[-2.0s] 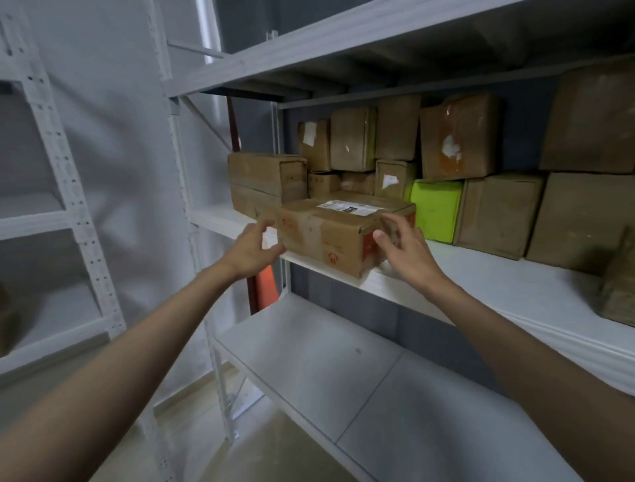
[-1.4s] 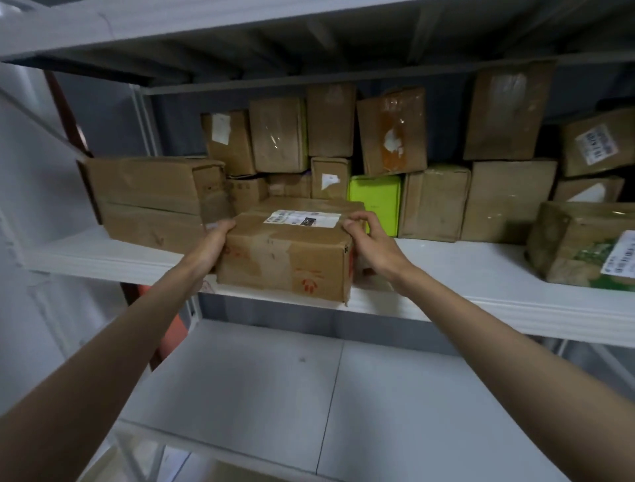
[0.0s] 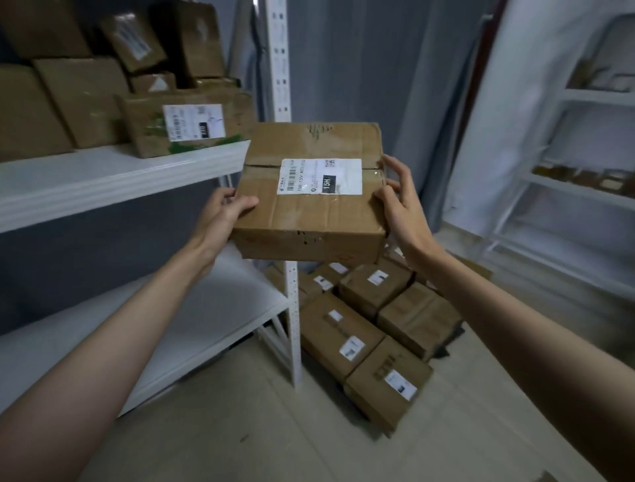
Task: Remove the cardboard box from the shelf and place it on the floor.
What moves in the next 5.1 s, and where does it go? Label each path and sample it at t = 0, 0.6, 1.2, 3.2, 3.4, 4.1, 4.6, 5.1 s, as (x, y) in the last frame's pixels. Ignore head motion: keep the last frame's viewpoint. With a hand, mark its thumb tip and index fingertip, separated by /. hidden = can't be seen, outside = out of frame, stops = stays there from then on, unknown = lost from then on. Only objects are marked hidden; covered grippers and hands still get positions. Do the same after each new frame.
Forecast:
flat cardboard box with white shipping label: (313, 191) (380, 208) (376, 220) (341, 275) (340, 273) stops
left hand: (255, 194)/(249, 192) (340, 192)/(329, 190) (344, 205)/(334, 203) (336, 262)/(334, 254) (338, 262)/(339, 257) (346, 257)/(346, 252) (368, 253)/(369, 245) (362, 216)/(361, 204)
right hand: (380, 186)/(382, 160) (414, 185)/(419, 183) (393, 198)/(403, 199) unknown

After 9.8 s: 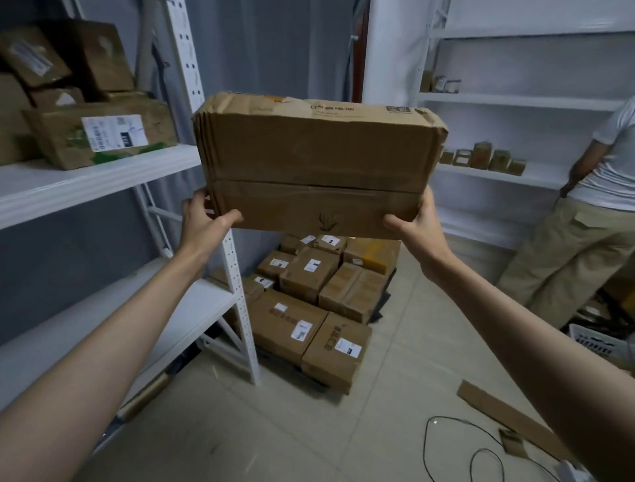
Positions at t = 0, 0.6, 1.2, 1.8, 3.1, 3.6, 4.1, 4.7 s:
long cardboard box with taped center seam: (319, 167) (328, 155) (314, 166) (289, 205) (274, 257) stops
left hand: (240, 210)/(222, 192) (277, 181)/(260, 173) (275, 181)/(263, 176) (271, 210)/(261, 213) (273, 269)/(266, 268) (277, 253)/(270, 251) (291, 248)/(283, 240) (242, 263)/(222, 247)
right hand: (382, 216)/(407, 176) (368, 182)/(386, 160) (341, 180)/(357, 174) (310, 204)/(319, 202) (288, 255)/(288, 248) (291, 245)/(289, 241) (302, 245)/(299, 238) (266, 249)/(251, 238)

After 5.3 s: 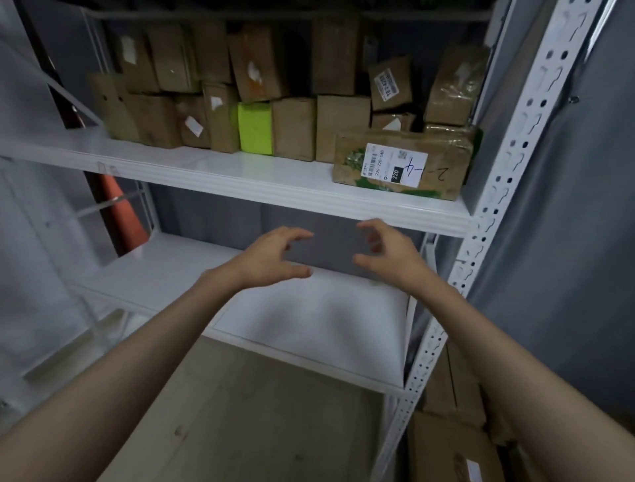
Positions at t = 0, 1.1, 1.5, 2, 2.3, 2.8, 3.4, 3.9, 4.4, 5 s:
green-printed cardboard box with handwritten numbers: (402, 164) (385, 159) (375, 165) (372, 181) (448, 223) outside outside outside outside outside
left hand: (312, 268)/(314, 233) (343, 179)/(338, 151) (340, 179)/(339, 161) (343, 193)/(343, 163) (399, 230)/(391, 186) (589, 392)/(561, 307) outside/(631, 424) outside/(582, 475) (543, 467)/(533, 434) (515, 460)/(502, 439)
right hand: (353, 256)/(357, 225) (424, 200)/(461, 178) (418, 207)/(436, 189) (431, 241)/(459, 220) (535, 303)/(574, 280) outside outside outside outside outside

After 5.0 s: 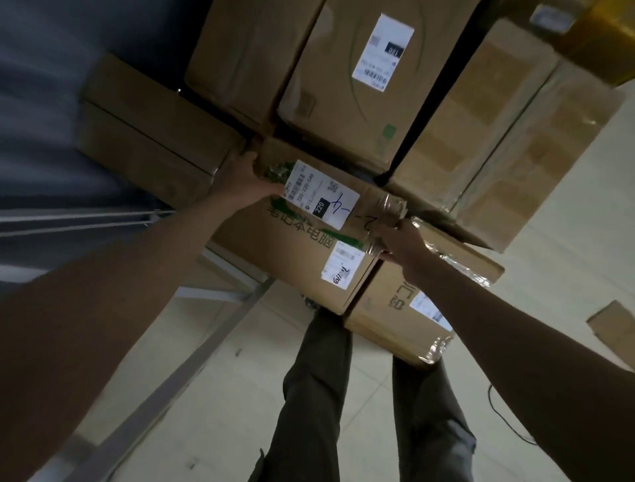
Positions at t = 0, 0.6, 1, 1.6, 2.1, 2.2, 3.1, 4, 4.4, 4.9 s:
green-printed cardboard box with handwritten numbers: (327, 196) (323, 166) (314, 172) (314, 172) (314, 172) (314, 172) hidden hidden hidden hidden
left hand: (296, 191)/(264, 159) (294, 171)/(276, 138) (290, 205)/(270, 162) unknown
right hand: (373, 231)/(378, 226) (357, 203)/(366, 193) (390, 217)/(389, 196) unknown

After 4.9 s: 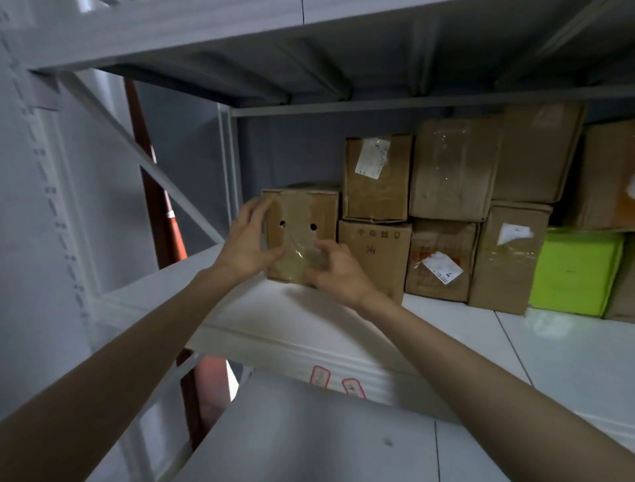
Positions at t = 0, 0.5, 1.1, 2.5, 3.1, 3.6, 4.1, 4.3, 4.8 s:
taped cardboard box with two holes: (300, 234) (298, 233) (287, 232) (281, 274) (280, 264) (284, 270) (307, 280) (367, 298) outside
left hand: (285, 251)/(269, 197) (301, 235)/(290, 184) (274, 235)/(241, 208) (233, 295)/(244, 289) (237, 246)/(243, 240) (219, 237)/(233, 251) (249, 248)/(256, 266) (287, 265)/(295, 280) (632, 406)/outside
right hand: (303, 272)/(315, 241) (296, 258)/(307, 232) (282, 260)/(320, 207) (316, 315)/(345, 263) (291, 305)/(327, 268) (365, 284)/(349, 281) (408, 301)/(379, 317) (506, 351)/(454, 355) unknown

